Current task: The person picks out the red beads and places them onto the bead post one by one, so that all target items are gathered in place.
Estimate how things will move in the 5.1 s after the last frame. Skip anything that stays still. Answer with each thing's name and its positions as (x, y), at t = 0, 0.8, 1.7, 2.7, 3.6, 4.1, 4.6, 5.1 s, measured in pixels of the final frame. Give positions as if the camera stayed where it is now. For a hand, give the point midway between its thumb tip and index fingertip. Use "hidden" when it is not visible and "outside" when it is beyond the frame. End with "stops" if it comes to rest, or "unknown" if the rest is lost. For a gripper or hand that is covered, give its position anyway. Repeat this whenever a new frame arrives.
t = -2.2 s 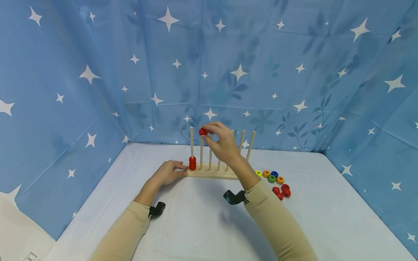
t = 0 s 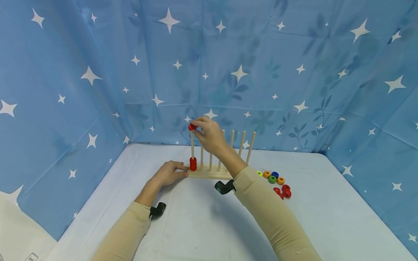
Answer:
red bead: (192, 127) (193, 148) (192, 156) stops
right hand: (194, 127) (194, 129) (195, 128) (207, 136) (215, 144) (223, 141) (234, 139) (249, 136)

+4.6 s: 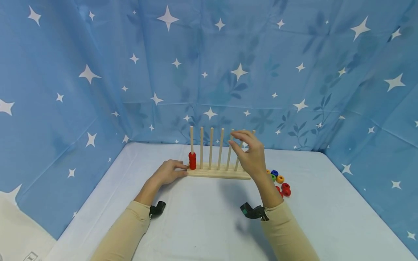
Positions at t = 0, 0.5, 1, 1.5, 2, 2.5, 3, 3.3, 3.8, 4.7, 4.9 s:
right hand: (233, 138) (249, 135) (259, 134) (269, 134) (279, 143) (278, 150) (279, 160) (279, 163) (282, 171) (288, 188) (289, 191)

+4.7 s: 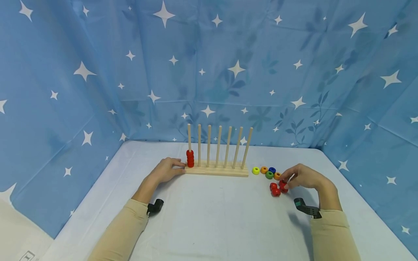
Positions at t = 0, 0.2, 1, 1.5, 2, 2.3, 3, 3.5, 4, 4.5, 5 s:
red bead: (284, 189) (284, 189) (283, 189) (284, 189) (283, 180) (281, 176) (276, 169) (271, 166) (263, 159) (256, 155) (246, 154)
right hand: (285, 185) (286, 188) (286, 191) (287, 192) (284, 184) (282, 180) (276, 171) (273, 167) (263, 160) (258, 155) (248, 155)

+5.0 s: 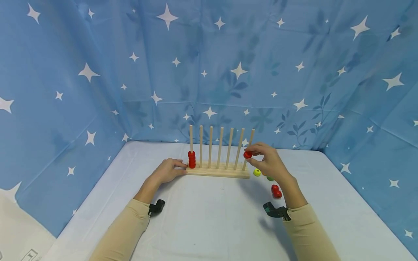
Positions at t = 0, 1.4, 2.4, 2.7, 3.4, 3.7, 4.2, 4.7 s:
red bead: (248, 155) (220, 150) (213, 148) (209, 144) (202, 134) (201, 127) (197, 123) (193, 122)
right hand: (249, 156) (222, 150) (214, 149) (211, 145) (203, 134) (202, 127) (197, 123) (194, 122)

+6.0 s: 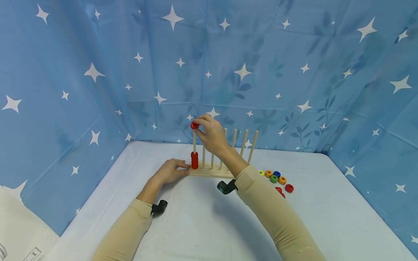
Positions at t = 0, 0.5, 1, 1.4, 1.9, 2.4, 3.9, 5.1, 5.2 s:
red bead: (195, 125) (194, 126) (194, 126) (194, 126) (195, 151) stops
right hand: (196, 126) (195, 126) (195, 126) (195, 126) (195, 125) (200, 126) (216, 147) (242, 139) (244, 138)

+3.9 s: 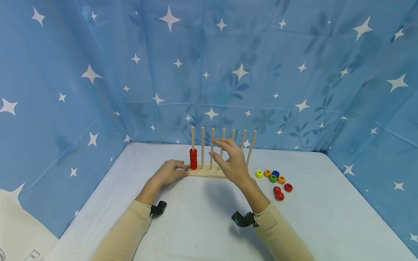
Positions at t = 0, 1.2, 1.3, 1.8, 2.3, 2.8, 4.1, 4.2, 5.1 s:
right hand: (214, 147) (240, 139) (242, 138) (251, 136) (262, 135) (270, 139) (272, 157) (272, 159) (276, 176)

